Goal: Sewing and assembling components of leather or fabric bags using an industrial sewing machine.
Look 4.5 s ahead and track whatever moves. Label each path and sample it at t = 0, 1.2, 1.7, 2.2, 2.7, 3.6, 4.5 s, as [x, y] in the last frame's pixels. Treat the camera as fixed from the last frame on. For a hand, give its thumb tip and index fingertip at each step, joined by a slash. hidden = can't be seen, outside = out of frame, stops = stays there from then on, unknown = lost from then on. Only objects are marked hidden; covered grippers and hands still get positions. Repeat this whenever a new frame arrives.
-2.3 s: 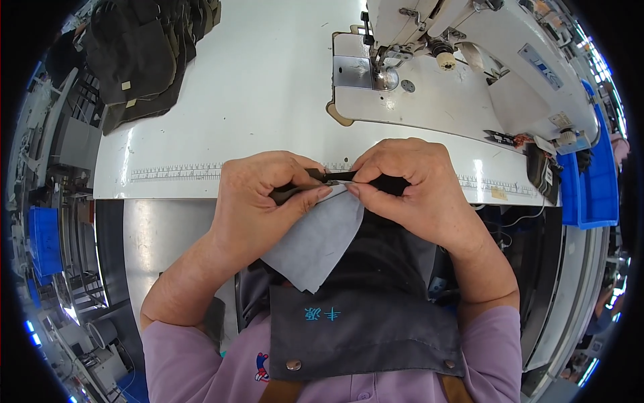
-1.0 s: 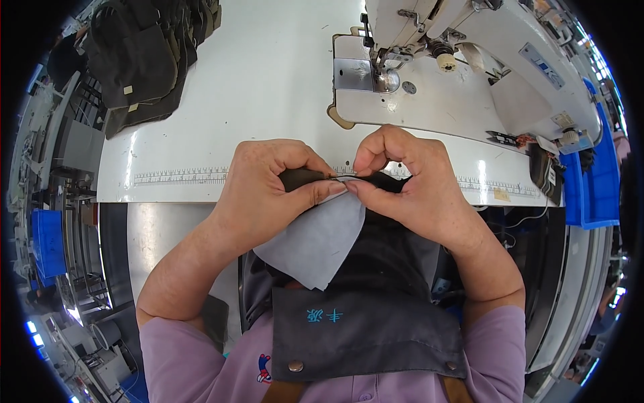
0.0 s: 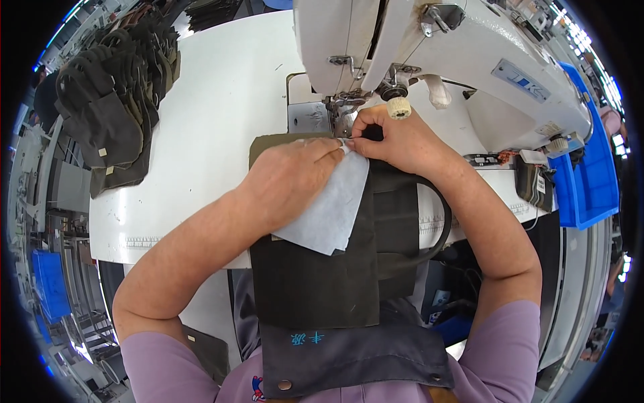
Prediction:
dark olive bag panel with handle and gray lining: [332, 227] [337, 211] [337, 211] [336, 206] [328, 203] [269, 149] [265, 133]
left hand: [328, 176]/[339, 159] [336, 164]/[343, 137] [337, 164]/[342, 137] [334, 159]/[340, 132] [328, 156]/[336, 128] [315, 156]/[327, 132] [303, 142]/[308, 107]
right hand: [354, 145]/[358, 139] [363, 129]/[371, 125] [363, 130]/[368, 124] [361, 128]/[359, 121] [364, 128]/[364, 120] [351, 163]/[350, 143] [342, 150]/[347, 130]

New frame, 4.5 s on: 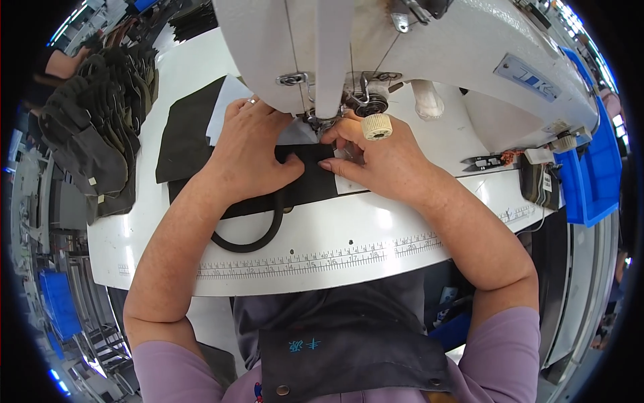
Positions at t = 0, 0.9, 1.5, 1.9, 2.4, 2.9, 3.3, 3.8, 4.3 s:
left hand: [285, 158]/[289, 119] [292, 155]/[299, 117] [290, 130]/[299, 106] [289, 134]/[292, 125] [299, 166]/[304, 143] [295, 158]/[308, 152] [295, 157]/[307, 150] [304, 161]/[308, 153] [292, 161]/[304, 149]
right hand: [327, 165]/[332, 142] [327, 162]/[328, 139] [322, 166]/[322, 148] [323, 165]/[324, 143] [327, 166]/[326, 139] [338, 165]/[338, 145] [343, 160]/[329, 141] [343, 154]/[337, 149] [350, 155]/[333, 149]

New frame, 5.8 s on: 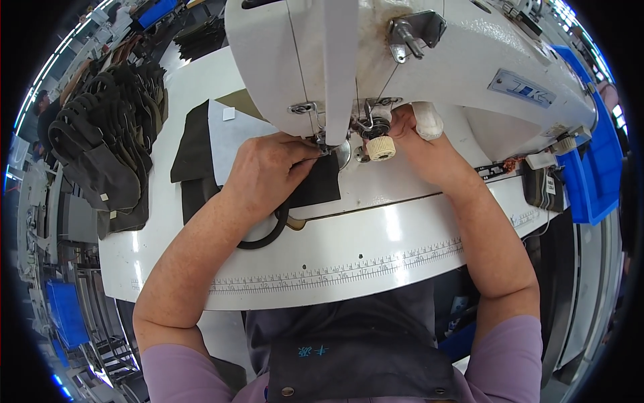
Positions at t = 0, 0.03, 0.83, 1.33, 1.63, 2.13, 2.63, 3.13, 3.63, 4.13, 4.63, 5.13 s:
dark olive bag panel with handle and gray lining: [252, 163] [251, 163] [244, 160] [241, 295] [260, 253] [263, 271] [272, 272] [273, 272] [270, 280] [265, 278] [257, 277] [257, 282]
left hand: [308, 160]/[313, 152] [308, 160]/[313, 152] [306, 166]/[317, 152] [291, 263]/[277, 253] [152, 258]/[161, 252] [175, 283]/[187, 287] [186, 288]/[194, 278] [190, 288]/[198, 270] [184, 288]/[194, 284] [184, 290]/[193, 282] [186, 293]/[196, 294] [185, 295]/[194, 291]
right hand: [373, 123]/[369, 139] [375, 119]/[369, 137] [362, 138]/[369, 146] [350, 146]/[364, 151] [346, 196]/[348, 190] [354, 209]/[319, 218] [358, 213]/[323, 227] [358, 226]/[313, 236] [357, 226]/[314, 235] [353, 259]/[321, 254] [344, 231]/[308, 230] [331, 238]/[307, 235]

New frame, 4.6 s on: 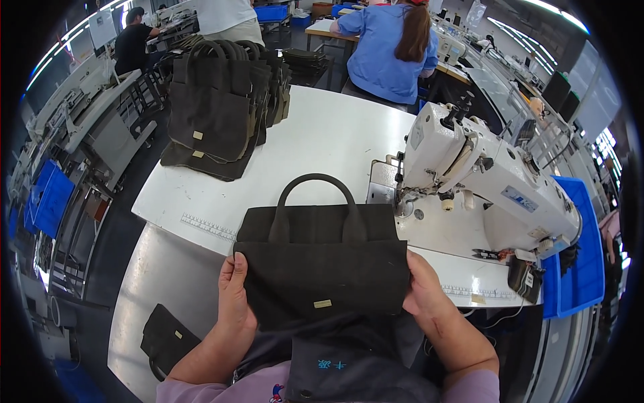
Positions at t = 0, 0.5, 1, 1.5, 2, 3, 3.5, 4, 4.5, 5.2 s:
dark olive bag panel with handle and gray lining: [322, 262] [318, 267] [321, 265] [313, 261] [313, 254] [316, 268] [313, 276] [356, 281] [349, 306] [345, 310]
left hand: [239, 251]/[246, 257] [237, 253]/[246, 255] [264, 283]/[228, 258] [390, 297]/[415, 280] [385, 300]/[396, 277] [379, 298]/[383, 292] [338, 239]/[319, 237] [377, 239]/[374, 227] [344, 269]/[338, 264] [332, 276]/[329, 276]
right hand: [400, 250]/[373, 244] [388, 253]/[370, 248] [381, 234]/[370, 231] [373, 232]/[366, 234] [377, 230]/[369, 231] [372, 247]/[368, 246] [365, 251]/[368, 254] [389, 238]/[389, 231] [360, 269]/[365, 263] [359, 284]/[362, 280]

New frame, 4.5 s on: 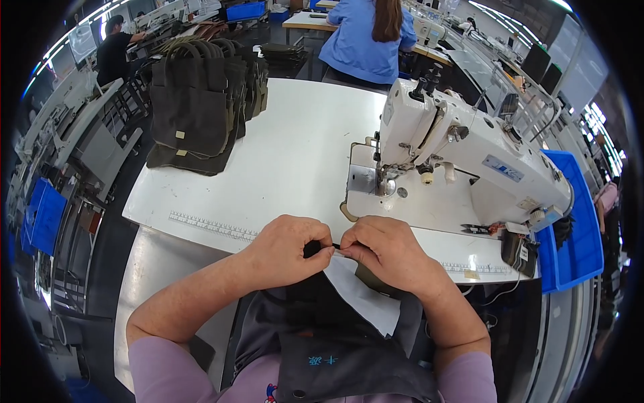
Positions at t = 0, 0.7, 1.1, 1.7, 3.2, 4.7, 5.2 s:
dark olive bag panel with handle and gray lining: [337, 287] [334, 292] [333, 295] [331, 301] [302, 286] [323, 257] [322, 240]
left hand: [329, 250]/[323, 246] [318, 258]/[315, 259] [309, 265]/[304, 266] [307, 271]/[301, 275] [284, 248]/[275, 245] [361, 215]/[362, 207] [375, 285]/[385, 269]
right hand: [345, 250]/[349, 243] [345, 265]/[348, 260] [343, 273]/[351, 269] [341, 276]/[350, 271] [309, 253]/[311, 249] [366, 246]/[366, 230] [371, 251]/[368, 231]

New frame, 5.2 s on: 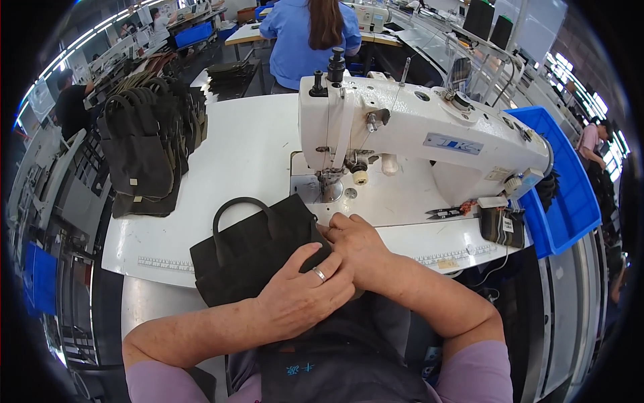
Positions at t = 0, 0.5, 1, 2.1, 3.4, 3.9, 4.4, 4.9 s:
dark olive bag panel with handle and gray lining: [274, 260] [276, 268] [272, 266] [271, 266] [281, 244] [281, 227] [278, 219] [279, 221]
left hand: [334, 297]/[339, 281] [267, 259]/[283, 247] [313, 258]/[313, 234] [308, 233]/[314, 223] [306, 226]/[317, 209] [307, 207]/[318, 195] [299, 201]/[317, 191] [303, 198]/[317, 191]
right hand: [331, 260]/[324, 241] [322, 260]/[321, 240] [328, 258]/[325, 242] [328, 259]/[321, 235] [330, 240]/[330, 218] [329, 226]/[329, 204] [323, 222]/[327, 200] [325, 219]/[329, 199]

